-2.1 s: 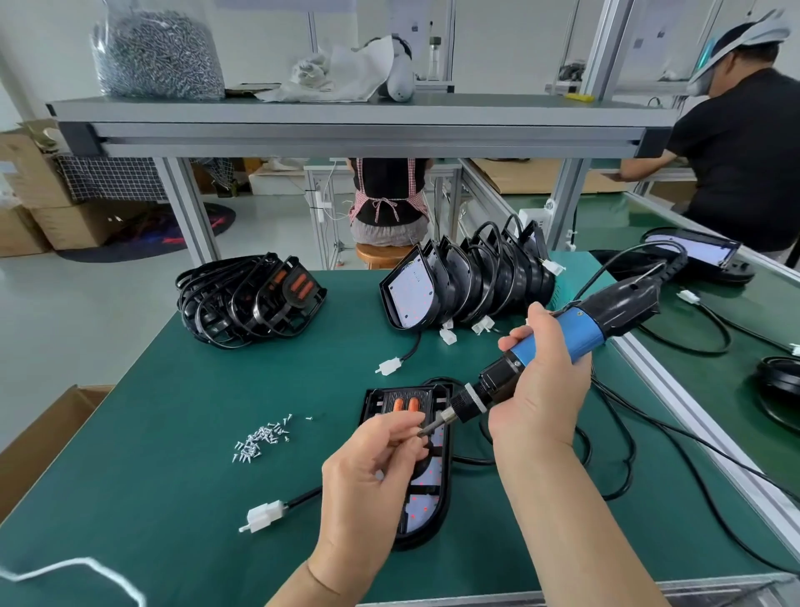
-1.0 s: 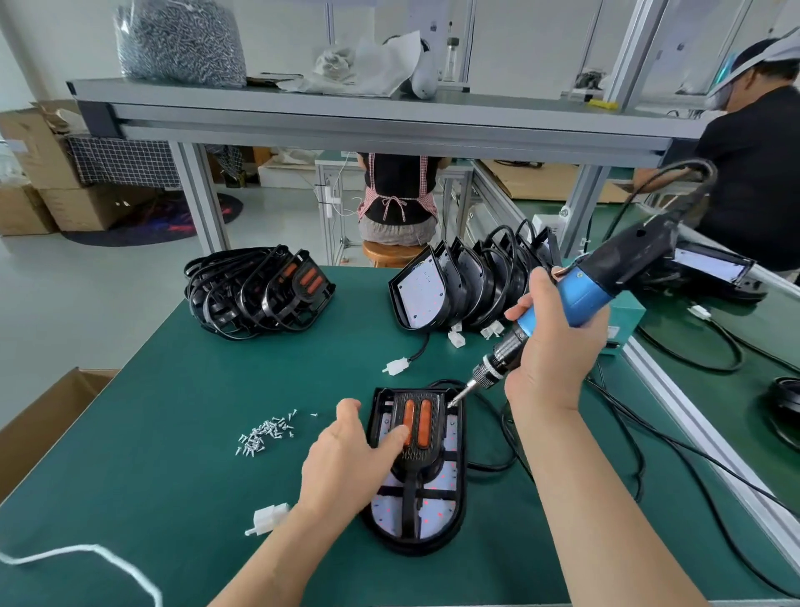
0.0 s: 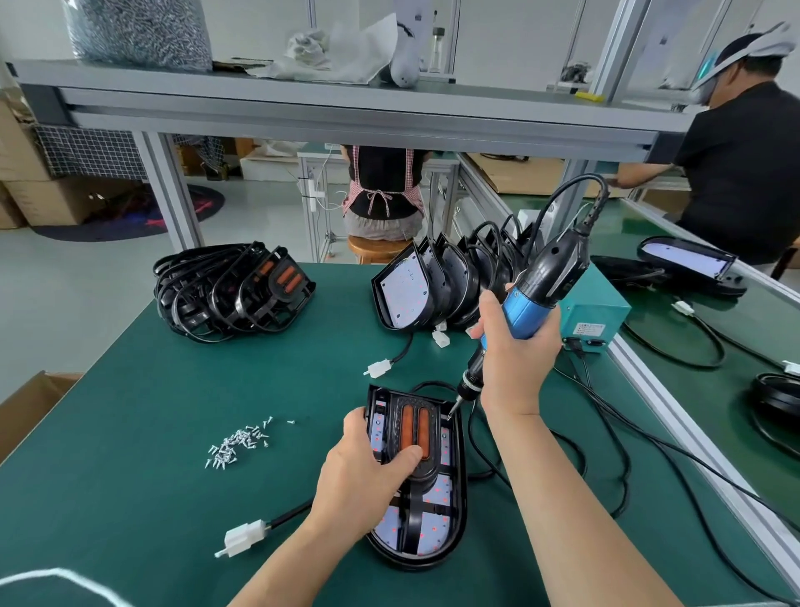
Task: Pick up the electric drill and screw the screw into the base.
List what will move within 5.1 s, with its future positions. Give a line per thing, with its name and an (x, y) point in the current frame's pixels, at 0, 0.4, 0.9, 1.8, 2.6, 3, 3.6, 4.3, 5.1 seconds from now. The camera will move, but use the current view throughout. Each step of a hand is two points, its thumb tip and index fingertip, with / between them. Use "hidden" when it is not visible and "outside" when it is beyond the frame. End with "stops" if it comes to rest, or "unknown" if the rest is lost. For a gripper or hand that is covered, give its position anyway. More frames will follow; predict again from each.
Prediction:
blue and black electric screwdriver: (521, 315) (521, 317) (512, 318) (521, 327) (507, 330) (522, 323) (603, 370) (595, 401) (592, 398)
left hand: (413, 446)/(386, 423) (414, 448)/(386, 425) (415, 447)/(389, 423) (424, 447)/(396, 416) (417, 434)/(390, 410) (416, 434)/(390, 412) (272, 416)/(280, 400) (325, 416)/(323, 418) (415, 477)/(422, 469)
right hand: (489, 293)/(510, 298) (491, 293)/(512, 299) (477, 300)/(495, 301) (485, 309)/(505, 293) (469, 319)/(480, 311) (492, 291)/(501, 294) (617, 324)/(608, 335) (590, 358)/(596, 369) (588, 347)/(595, 362)

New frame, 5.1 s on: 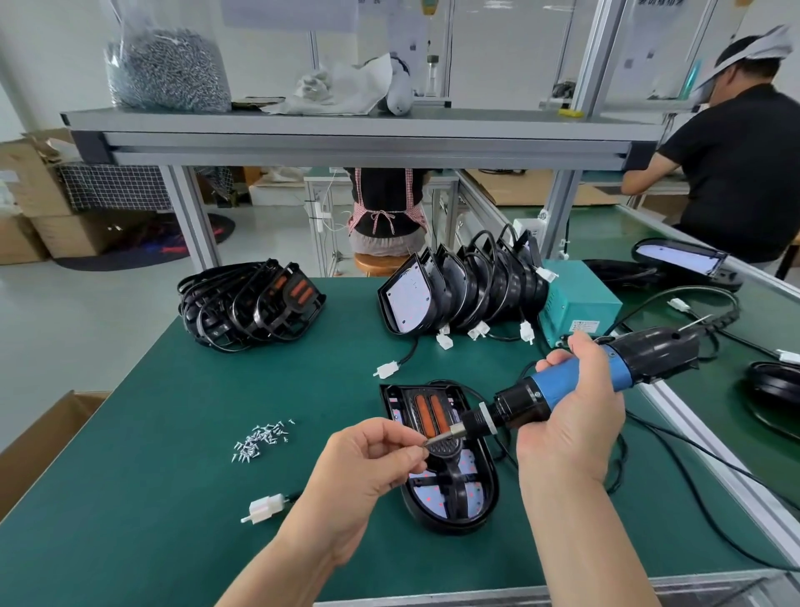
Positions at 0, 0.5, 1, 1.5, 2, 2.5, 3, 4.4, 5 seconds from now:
blue and black electric screwdriver: (576, 377) (577, 381) (573, 382) (577, 395) (579, 365) (547, 359) (514, 352) (596, 384) (585, 390)
small silver screw: (425, 444) (429, 452) (427, 454) (430, 461) (479, 469) (474, 472) hidden hidden hidden
left hand: (422, 457)/(427, 447) (426, 464)/(429, 455) (419, 456)/(436, 435) (427, 474)/(418, 421) (433, 458)/(397, 423) (434, 458)/(398, 424) (459, 471)/(426, 426) (273, 426)/(287, 419) (286, 426)/(290, 433)
right hand: (570, 332)/(577, 345) (572, 337)/(576, 352) (564, 338)/(571, 353) (562, 355)/(573, 367) (545, 338)/(565, 345) (511, 338)/(523, 341) (476, 342)/(492, 342) (583, 348)/(594, 355) (567, 354)/(582, 358)

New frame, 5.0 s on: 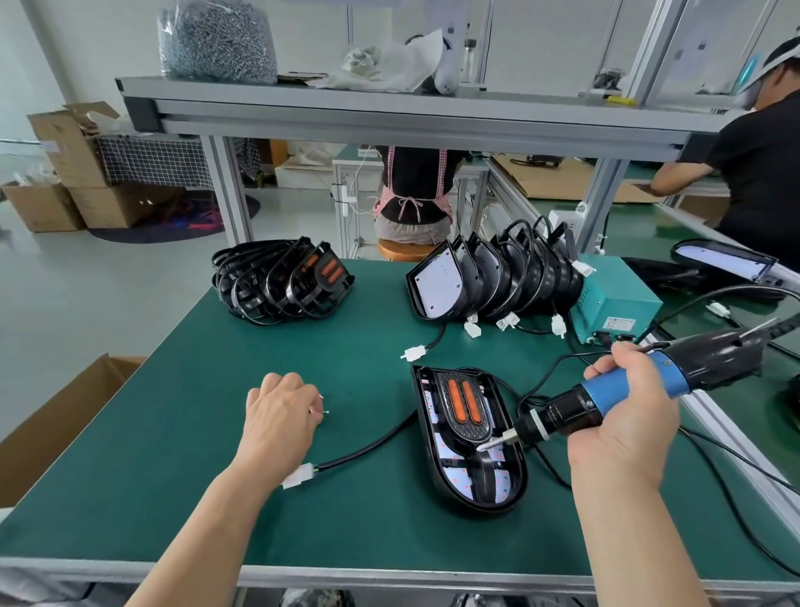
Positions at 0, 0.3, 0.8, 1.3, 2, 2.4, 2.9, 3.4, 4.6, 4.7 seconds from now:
blue and black electric screwdriver: (629, 384) (630, 387) (631, 387) (618, 376) (620, 384) (619, 384) (616, 381) (556, 337) (513, 332) (512, 336)
left hand: (314, 400)/(318, 407) (315, 397)/(318, 394) (308, 385)/(316, 391) (450, 458)/(446, 428) (449, 460)/(448, 433) (446, 453)/(457, 430) (453, 462)/(454, 423) (438, 399)/(423, 417) stops
right hand: (612, 347)/(627, 352) (615, 348)/(630, 356) (615, 350)/(630, 357) (599, 336)/(612, 341) (602, 343)/(614, 350) (602, 344)/(614, 357) (596, 342)/(608, 352) (515, 320)/(533, 323) (468, 319)/(482, 309) (468, 324)/(482, 316)

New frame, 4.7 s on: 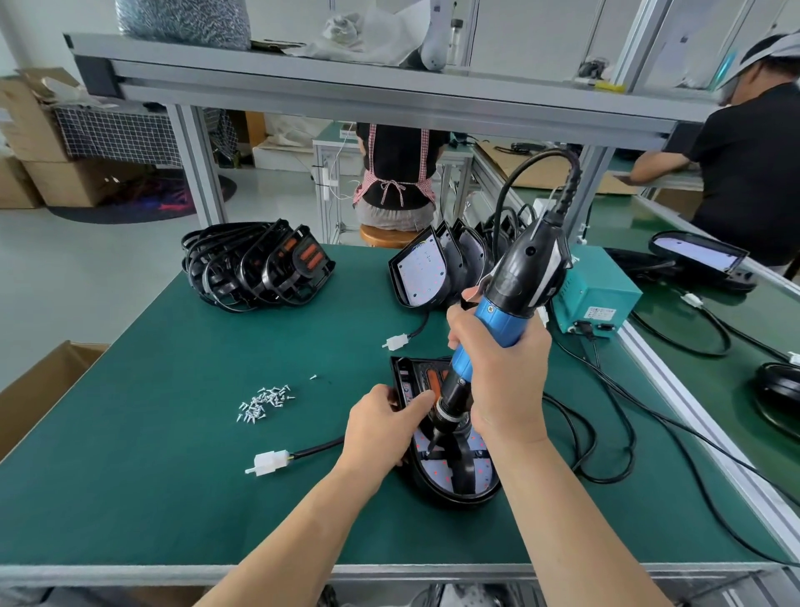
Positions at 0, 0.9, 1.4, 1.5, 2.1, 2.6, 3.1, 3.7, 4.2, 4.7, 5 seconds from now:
blue and black electric screwdriver: (498, 325) (491, 336) (468, 332) (465, 336) (474, 333) (536, 315) (559, 331) (573, 327) (568, 324) (572, 335) (572, 343)
left hand: (424, 390)/(405, 408) (422, 386)/(396, 413) (417, 387)/(386, 414) (415, 388)/(386, 415) (423, 388)/(390, 410) (389, 365)/(378, 400) (311, 365)/(308, 365) (416, 408)/(418, 396) (421, 415)/(420, 401) (418, 415)/(423, 391) (414, 411)/(431, 392)
right hand: (453, 312)/(468, 305) (446, 326)/(457, 326) (427, 329)/(441, 327) (423, 335)/(435, 332) (428, 325)/(439, 307) (494, 296)/(511, 291) (525, 303)/(544, 294) (554, 294)/(566, 291) (548, 290)/(563, 291) (551, 299)/(566, 300) (555, 308)/(570, 312)

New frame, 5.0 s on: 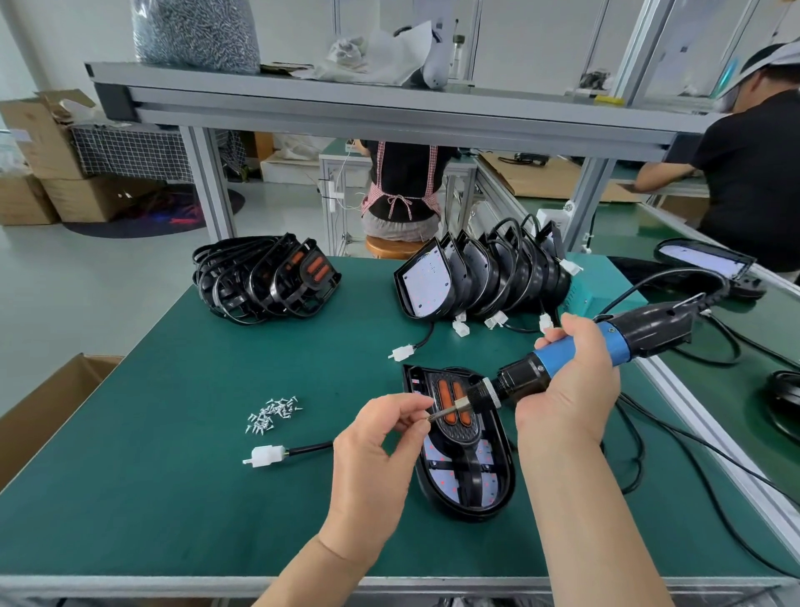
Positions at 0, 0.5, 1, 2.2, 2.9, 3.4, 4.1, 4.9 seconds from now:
blue and black electric screwdriver: (576, 353) (581, 352) (575, 345) (477, 278) (462, 278) (439, 285) (572, 254) (508, 372)
black lamp assembly with orange strips: (459, 439) (459, 439) (459, 439) (452, 440) (451, 439) (450, 440) (452, 436) (433, 415)
small silver screw: (428, 419) (432, 418) (433, 422) (413, 380) (413, 380) hidden hidden hidden
left hand: (419, 422)/(437, 403) (429, 423)/(432, 394) (427, 428)/(435, 397) (441, 403)/(421, 398) (440, 402)/(429, 404) (439, 401)/(429, 405) (441, 404)/(423, 408) (415, 393)/(401, 398)
right hand: (559, 318)/(573, 323) (561, 317)/(571, 321) (554, 311)/(571, 318) (444, 265)/(457, 261) (430, 271)/(441, 269) (408, 282)/(414, 275) (532, 250)/(554, 225) (477, 356)/(513, 361)

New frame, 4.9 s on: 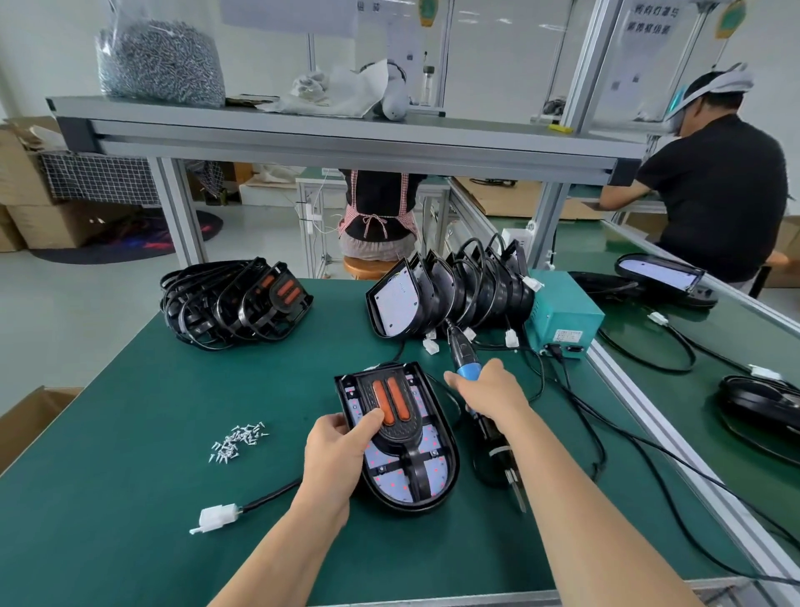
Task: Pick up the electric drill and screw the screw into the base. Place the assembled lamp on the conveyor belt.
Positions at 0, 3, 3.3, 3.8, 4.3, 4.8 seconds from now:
black lamp assembly with orange strips: (399, 434) hidden hidden (771, 418) stops
left hand: (382, 413)/(369, 419) (421, 429)/(425, 450) (424, 427)/(426, 451) (422, 428)/(425, 453) (411, 437)/(418, 452) (399, 358)/(380, 319)

